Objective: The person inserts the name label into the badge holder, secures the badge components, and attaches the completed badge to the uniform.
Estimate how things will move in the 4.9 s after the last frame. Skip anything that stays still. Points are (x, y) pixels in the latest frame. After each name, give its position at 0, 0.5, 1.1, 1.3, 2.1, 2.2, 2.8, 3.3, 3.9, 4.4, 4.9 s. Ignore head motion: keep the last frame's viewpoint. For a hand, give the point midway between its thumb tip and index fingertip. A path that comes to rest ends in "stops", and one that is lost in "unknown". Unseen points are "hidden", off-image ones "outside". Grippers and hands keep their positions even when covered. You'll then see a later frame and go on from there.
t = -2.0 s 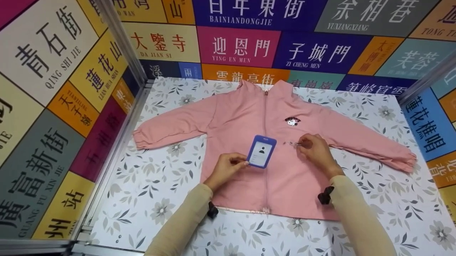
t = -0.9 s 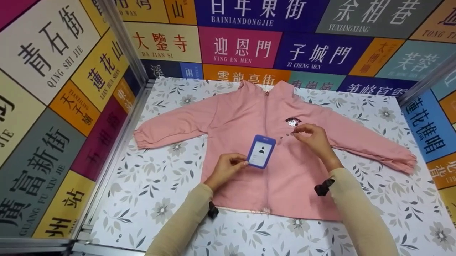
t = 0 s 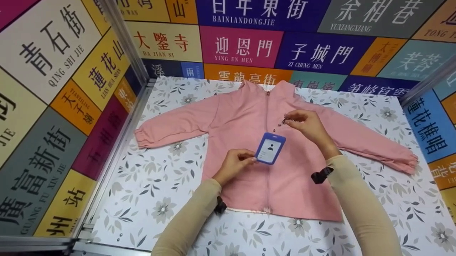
blue badge holder with name card: (270, 148) (270, 147) (270, 148) (271, 148) (270, 146) (269, 146) (268, 146) (268, 145) (265, 146) (263, 149) (259, 153)
metal badge clip with clear strap: (283, 122) (282, 120) (281, 121) (279, 123) (277, 124) (276, 124) (274, 125) (273, 127) (270, 127) (269, 128) (265, 129)
left hand: (261, 154) (261, 153) (261, 154) (262, 153) (263, 151) (264, 149) (276, 137) (277, 134) (274, 134) (273, 135) (270, 134)
right hand: (290, 116) (288, 115) (285, 116) (283, 117) (281, 118) (279, 118) (279, 120) (278, 121) (275, 122) (274, 122) (268, 120)

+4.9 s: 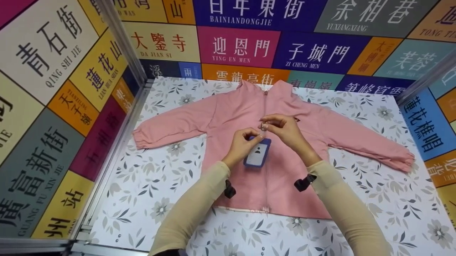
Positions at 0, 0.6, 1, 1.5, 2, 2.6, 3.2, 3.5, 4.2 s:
blue badge holder with name card: (257, 152) (246, 153) (243, 153) (241, 153) (240, 155) stops
metal badge clip with clear strap: (263, 128) (248, 131) (243, 130) (242, 131) (241, 133) (239, 133) (237, 134) stops
left hand: (268, 133) (254, 135) (241, 129) (227, 122) stops
right hand: (266, 119) (253, 121) (248, 122) (246, 122) (246, 124) (244, 125) (242, 126) (241, 126) (241, 122)

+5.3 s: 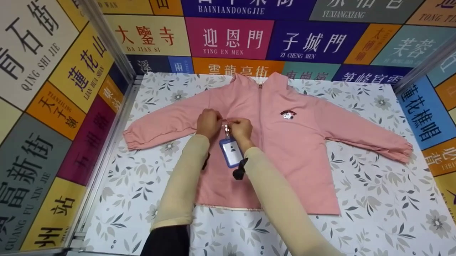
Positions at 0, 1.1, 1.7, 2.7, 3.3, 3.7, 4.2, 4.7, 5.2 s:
blue badge holder with name card: (231, 152) (228, 152) (227, 152) (226, 151) (225, 150) stops

